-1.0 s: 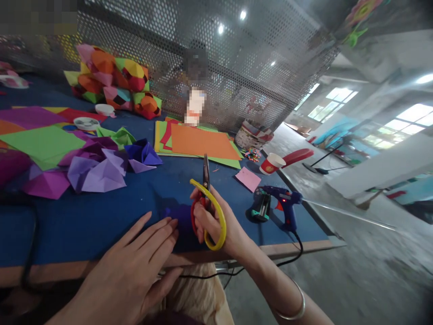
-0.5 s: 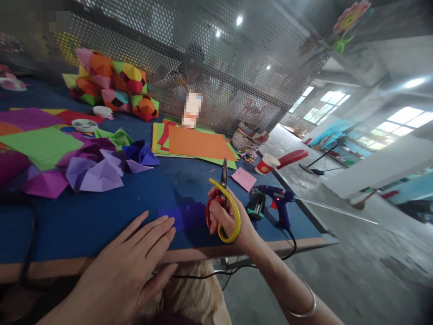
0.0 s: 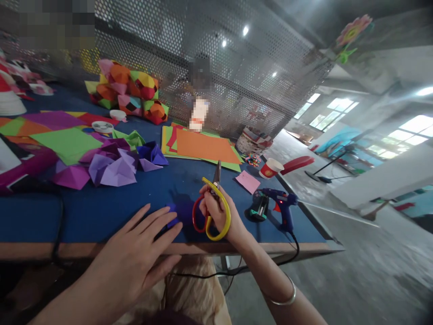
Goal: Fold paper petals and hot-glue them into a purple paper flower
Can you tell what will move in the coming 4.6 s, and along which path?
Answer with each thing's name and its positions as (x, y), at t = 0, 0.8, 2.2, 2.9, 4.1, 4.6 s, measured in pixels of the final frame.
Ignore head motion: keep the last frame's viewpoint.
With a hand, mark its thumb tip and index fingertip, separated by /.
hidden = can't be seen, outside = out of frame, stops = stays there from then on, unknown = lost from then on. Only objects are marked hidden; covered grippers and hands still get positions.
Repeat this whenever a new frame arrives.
scissors with red and yellow handles: (214, 201) (199, 204) (187, 204) (227, 200) (229, 194) (229, 194)
dark blue-purple paper square: (184, 215) (184, 215) (184, 215) (184, 215) (208, 219) (201, 224)
left hand: (174, 255)/(183, 228) (155, 246)/(168, 238) (154, 241)/(168, 237) (158, 244)/(165, 236) (197, 221)/(207, 206) (189, 232)/(202, 239)
right hand: (201, 192)/(200, 194) (186, 196)/(185, 199) (177, 199)/(176, 199) (219, 195)/(216, 197) (224, 212)/(214, 208) (232, 220)/(213, 212)

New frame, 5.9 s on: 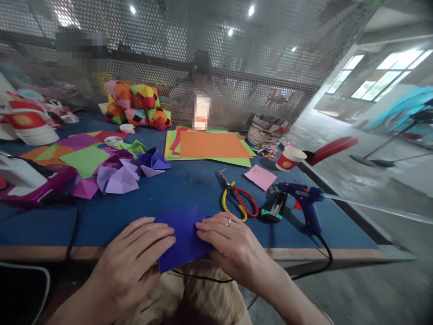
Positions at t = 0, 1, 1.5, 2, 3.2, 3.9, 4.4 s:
dark blue-purple paper square: (183, 238) (184, 223) (185, 231) (184, 228) (183, 220) stops
left hand: (152, 250)/(178, 242) (163, 218)/(163, 219) unknown
right hand: (211, 241)/(194, 240) (193, 210)/(202, 218) (196, 213)/(202, 217) (196, 212)/(202, 210) (196, 207)/(199, 213) (193, 207)/(198, 210) (198, 216)/(202, 195)

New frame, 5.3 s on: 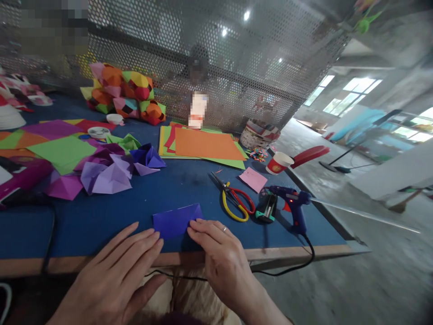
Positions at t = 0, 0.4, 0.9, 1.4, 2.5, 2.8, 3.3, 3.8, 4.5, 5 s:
scissors with red and yellow handles: (231, 195) (228, 192) (193, 202) (186, 205) (197, 206) (179, 210) (204, 203) (225, 190) (235, 185) (235, 185)
dark blue-purple paper square: (177, 221) (168, 225) (168, 225) (168, 225) (168, 225) (168, 225) (168, 225) (168, 225) (172, 224) (175, 167)
left hand: (160, 267)/(165, 247) (161, 260)/(167, 247) (162, 260)/(168, 245) (161, 258)/(168, 247) (153, 267)/(154, 247) (153, 268)/(152, 248) (155, 262)/(155, 246) (156, 262)/(157, 241) (177, 160)/(173, 165) (190, 144)/(192, 149)
right hand: (208, 240)/(182, 233) (233, 200)/(235, 191) (191, 206)/(191, 196) (177, 207)/(172, 194) (190, 203)/(183, 193) (167, 209)/(163, 200) (195, 203)/(184, 196) (217, 189)/(210, 184) (171, 240)/(166, 199) (186, 173)/(177, 177)

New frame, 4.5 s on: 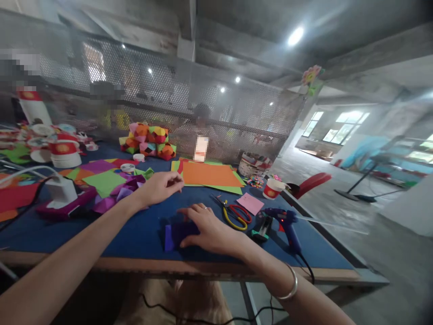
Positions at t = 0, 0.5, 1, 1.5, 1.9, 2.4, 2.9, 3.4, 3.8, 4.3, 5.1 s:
dark blue-purple paper square: (180, 235) (184, 190) (190, 191) (189, 185) (189, 189) (192, 207) (194, 213) stops
left hand: (185, 186)/(182, 190) (194, 174)/(196, 179) (194, 195)/(191, 195) (188, 191)/(187, 184) (190, 200)/(189, 191) (191, 212)/(191, 198) (176, 225)/(190, 231) (175, 227)/(195, 231) (171, 226)/(192, 234) (172, 226)/(193, 235) (183, 234)/(196, 235)
right hand: (178, 250)/(176, 216) (191, 196)/(184, 199) (196, 200)/(189, 204) (198, 198)/(188, 194) (191, 203)/(186, 201) (199, 220)/(191, 222) (200, 231)/(196, 233) (202, 232)/(199, 231) (198, 222)/(198, 226) (193, 219)/(197, 222) (193, 219)/(197, 219)

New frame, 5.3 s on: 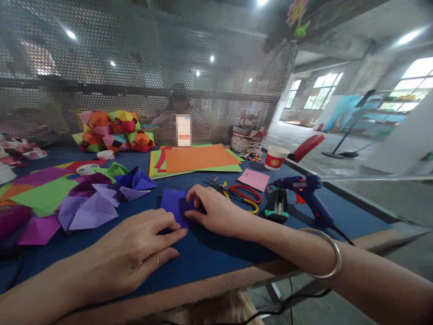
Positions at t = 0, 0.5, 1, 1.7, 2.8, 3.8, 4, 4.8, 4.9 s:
scissors with red and yellow handles: (234, 193) (234, 193) (234, 193) (231, 191) (195, 195) (219, 181) (221, 185) (226, 185) (226, 185)
dark blue-purple paper square: (178, 206) (180, 206) (181, 206) (174, 211) (174, 211) (174, 211) (179, 213) (182, 213) (184, 215)
left hand: (173, 248)/(188, 241) (173, 244)/(188, 242) (170, 242)/(191, 238) (171, 230)/(187, 224) (173, 236)/(183, 231) (171, 240)/(186, 226) (170, 239)/(187, 222) (162, 223)/(170, 229) (167, 224)/(170, 231)
right hand: (188, 214)/(188, 204) (196, 207)/(189, 204) (195, 214)/(189, 202) (240, 190)/(230, 182) (180, 198)/(182, 194) (217, 181)/(218, 180) (218, 180)/(214, 177) (204, 218)/(182, 228) (208, 220)/(181, 236)

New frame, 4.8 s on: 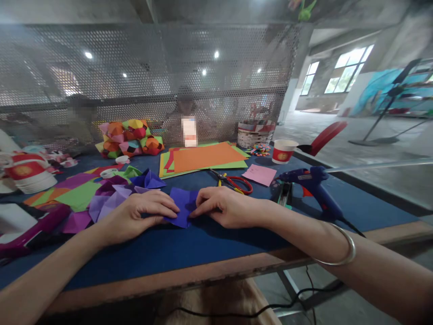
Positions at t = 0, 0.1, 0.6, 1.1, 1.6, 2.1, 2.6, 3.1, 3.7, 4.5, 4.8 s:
dark blue-purple paper square: (183, 206) (184, 207) (194, 205) (193, 204) (194, 202) (188, 202) (184, 204) (183, 204) (184, 205) (184, 210) (184, 211)
left hand: (170, 216)/(177, 222) (174, 217)/(177, 224) (187, 211)/(185, 215) (184, 212)/(182, 217) (188, 213)/(186, 213) (187, 210)/(175, 214) (187, 209)/(167, 215) (182, 210)/(167, 215) (181, 210)/(181, 211) (185, 213)/(181, 215) (185, 213)/(181, 215)
right hand: (207, 212)/(188, 221) (212, 214)/(187, 228) (216, 217)/(192, 237) (215, 218)/(192, 237) (214, 212)/(188, 226) (210, 222)/(186, 235) (210, 222)/(187, 236) (212, 220)/(186, 235) (209, 209)/(184, 215) (191, 212)/(192, 211) (191, 211)/(192, 211)

